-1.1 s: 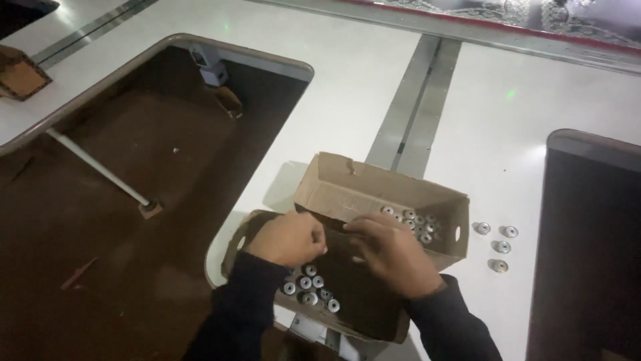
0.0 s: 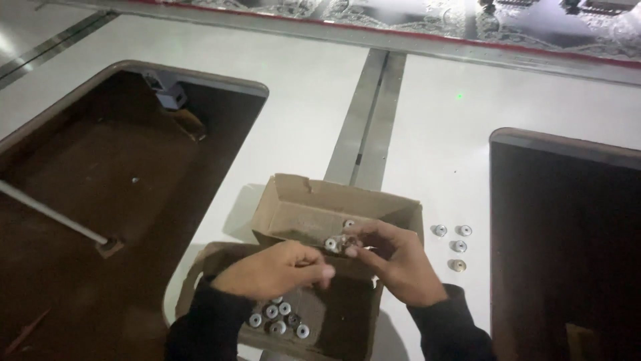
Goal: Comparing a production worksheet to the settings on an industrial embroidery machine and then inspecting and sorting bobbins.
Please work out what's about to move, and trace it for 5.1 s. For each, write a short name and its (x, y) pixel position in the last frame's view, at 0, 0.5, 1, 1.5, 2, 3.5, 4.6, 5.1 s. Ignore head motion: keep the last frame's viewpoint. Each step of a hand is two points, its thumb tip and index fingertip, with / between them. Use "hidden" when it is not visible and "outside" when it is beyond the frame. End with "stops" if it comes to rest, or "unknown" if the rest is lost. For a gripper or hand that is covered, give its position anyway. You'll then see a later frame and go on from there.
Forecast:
metal bobbin case: (352, 243) (383, 215) (377, 222) (378, 216) (383, 217) (405, 213) (451, 233) (444, 255)
white thread bobbin: hidden hidden hidden (370, 215) (379, 212) (402, 209) hidden hidden
left hand: (333, 264)/(319, 281) (339, 216)/(339, 220) (341, 219)/(343, 221) (366, 223)/(375, 208) (368, 222)/(373, 220) (352, 224)/(362, 226) (323, 203)/(329, 195) (327, 203)/(327, 197)
right hand: (346, 253)/(343, 237) (378, 227)/(384, 208) (373, 231)/(378, 216) (380, 221)/(379, 214) (378, 221)/(382, 205) (403, 223)/(404, 203) (456, 245)/(453, 229) (442, 260)/(441, 258)

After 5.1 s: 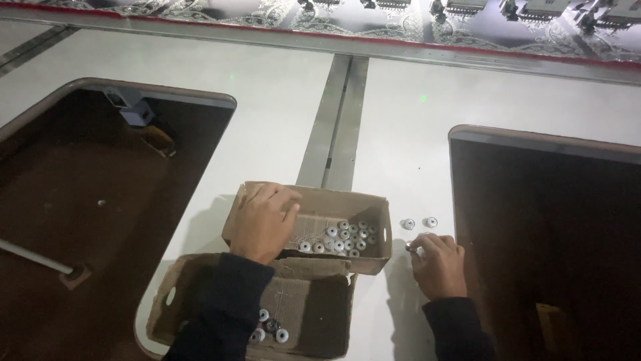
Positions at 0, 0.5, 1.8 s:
left hand: (296, 206)/(296, 201) (303, 276)/(308, 256) (315, 263)/(323, 239)
right hand: (412, 254)/(412, 252) (416, 246)/(416, 229) (372, 316)/(394, 285)

